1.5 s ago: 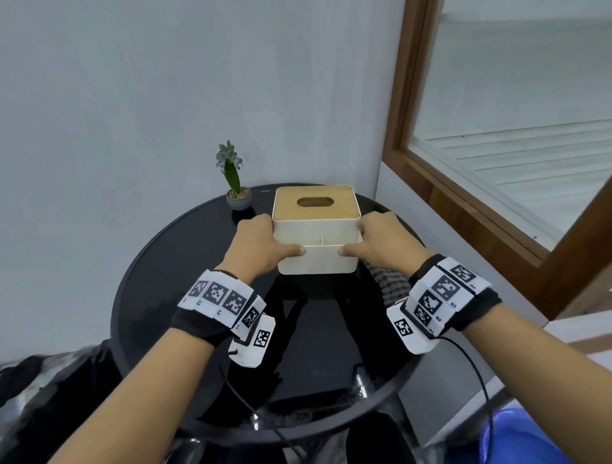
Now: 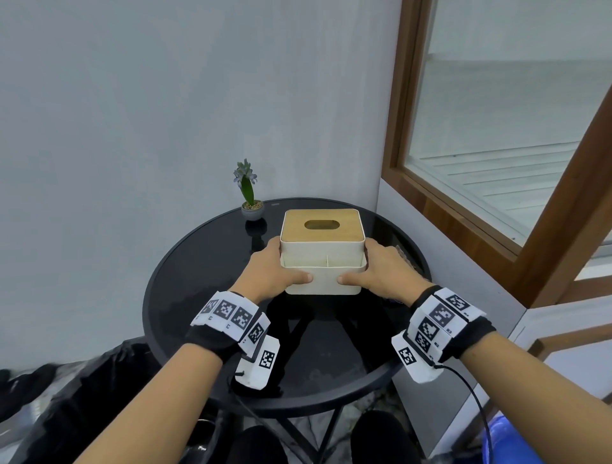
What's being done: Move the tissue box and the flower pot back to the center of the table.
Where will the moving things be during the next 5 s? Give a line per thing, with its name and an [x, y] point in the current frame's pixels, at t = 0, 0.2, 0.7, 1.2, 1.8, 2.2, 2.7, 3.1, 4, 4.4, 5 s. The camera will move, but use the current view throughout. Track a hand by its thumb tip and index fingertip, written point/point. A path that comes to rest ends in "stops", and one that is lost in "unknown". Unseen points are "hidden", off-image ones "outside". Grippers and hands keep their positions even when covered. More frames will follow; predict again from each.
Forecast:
small gray pot with blue flower: [252, 208] [252, 208] [252, 208] [252, 208] [252, 208] [252, 208] [252, 208] [252, 204] [252, 212] [255, 232] [261, 244]
left hand: [309, 275]/[290, 243] [310, 274]/[291, 242] [313, 266]/[290, 238] [314, 266]/[291, 236] [281, 256]/[259, 232] [270, 247]/[251, 227] [264, 226]/[244, 212] [263, 215]/[243, 211] [264, 220]/[252, 216] [265, 241]/[254, 232] [271, 255]/[258, 244]
right hand: [339, 279]/[355, 246] [339, 277]/[356, 244] [346, 264]/[354, 235] [347, 264]/[355, 235] [315, 237]/[326, 205] [287, 233]/[297, 203] [277, 233]/[289, 209] [281, 228]/[288, 208] [282, 230]/[290, 211] stops

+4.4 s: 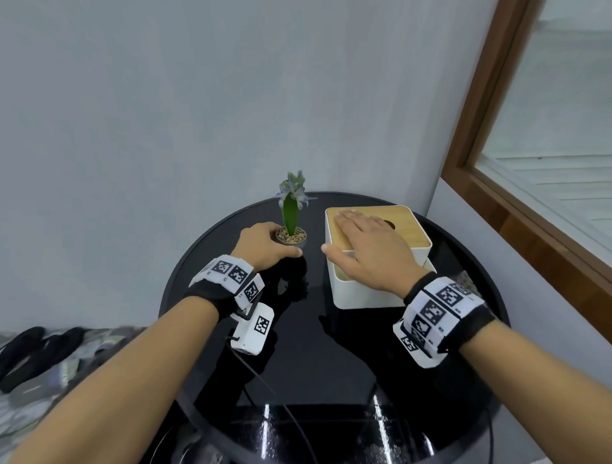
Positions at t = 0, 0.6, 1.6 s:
small gray pot with blue flower: [291, 235] [297, 252] [298, 256]
left hand: [301, 248]/[288, 234] [308, 268]/[293, 250] [313, 274]/[292, 253]

